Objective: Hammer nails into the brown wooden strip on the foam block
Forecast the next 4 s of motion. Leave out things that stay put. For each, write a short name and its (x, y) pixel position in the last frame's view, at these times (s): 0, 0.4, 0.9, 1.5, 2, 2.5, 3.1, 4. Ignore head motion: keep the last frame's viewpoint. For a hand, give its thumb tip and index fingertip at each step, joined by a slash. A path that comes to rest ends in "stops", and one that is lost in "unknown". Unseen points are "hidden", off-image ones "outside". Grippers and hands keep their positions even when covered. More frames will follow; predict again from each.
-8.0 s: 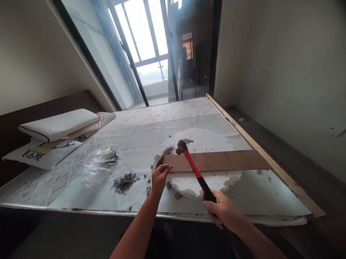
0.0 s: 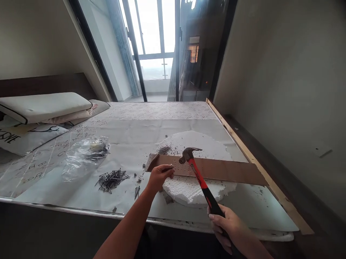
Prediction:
red and black claw hammer: (203, 184) (205, 184) (203, 184) (202, 187) (199, 190) (196, 193) (200, 190) (195, 194)
left hand: (175, 170)/(174, 169) (176, 165)/(177, 167) (177, 166)/(177, 170) (177, 168)/(177, 171) (175, 169)/(177, 173) (175, 169)/(176, 174) (175, 171)/(176, 175) (166, 167)/(170, 165)
right hand: (207, 213)/(209, 217) (210, 215)/(212, 219) (208, 214)/(211, 218) (207, 217)/(210, 225) unknown

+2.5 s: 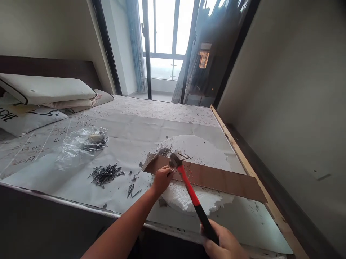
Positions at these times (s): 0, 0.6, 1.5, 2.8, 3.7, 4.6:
red and black claw hammer: (195, 201) (199, 198) (193, 201) (191, 202) (207, 190) (206, 194)
small metal nail: hidden hidden hidden (134, 190) (175, 169) (178, 168)
left hand: (173, 172)/(174, 177) (173, 173)/(173, 178) (165, 168)/(170, 167) (134, 194)/(133, 194) (176, 169)/(176, 173) (180, 168)/(178, 173)
right hand: (202, 238)/(205, 242) (203, 239)/(206, 241) (202, 238)/(202, 238) (194, 237)/(194, 237) (206, 220)/(207, 223) (210, 227)/(211, 231)

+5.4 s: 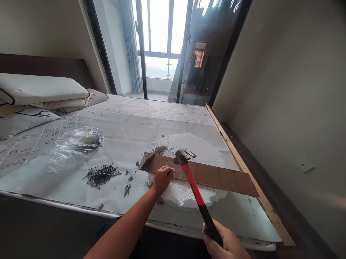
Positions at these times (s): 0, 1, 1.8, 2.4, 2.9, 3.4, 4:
red and black claw hammer: (198, 197) (198, 201) (198, 198) (191, 201) (193, 195) (193, 195) (202, 192)
small metal nail: (173, 170) (174, 172) (173, 172) (164, 174) hidden hidden hidden
small metal nail: hidden hidden hidden hidden hidden (130, 193) (168, 173)
left hand: (174, 171)/(174, 175) (173, 173)/(174, 177) (172, 174)/(175, 174) (146, 160)/(150, 160) (126, 187)/(123, 190) (128, 195)/(128, 194) (168, 174)/(170, 175)
right hand: (201, 233)/(204, 238) (200, 238)/(204, 243) (202, 235)/(207, 242) (194, 234)/(198, 238) (196, 227)/(196, 231) (197, 224)/(196, 225) (203, 222)/(203, 224)

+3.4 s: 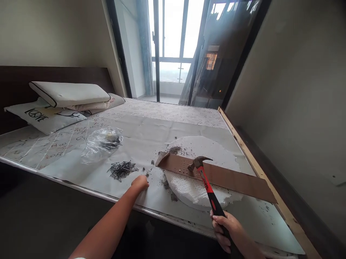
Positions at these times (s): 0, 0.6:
red and black claw hammer: (209, 190) (218, 188)
small metal nail: (148, 185) (184, 168)
left hand: (146, 186)/(146, 186) (185, 169)/(186, 171)
right hand: (213, 215)/(212, 217) (220, 214)/(219, 217)

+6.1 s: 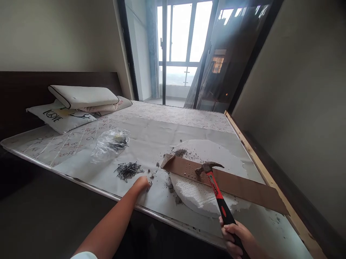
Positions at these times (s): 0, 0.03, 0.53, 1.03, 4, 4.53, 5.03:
red and black claw hammer: (218, 196) (218, 195) (222, 191) (225, 193) (218, 200) (218, 202) (217, 203)
small metal nail: (149, 185) (149, 185) (166, 167) (198, 167) hidden hidden hidden
right hand: (224, 225)/(221, 224) (224, 225)/(221, 224) (224, 221)/(222, 220) (231, 224)/(229, 225) (229, 233)/(229, 235) (228, 236)/(224, 235) (226, 238)/(225, 241)

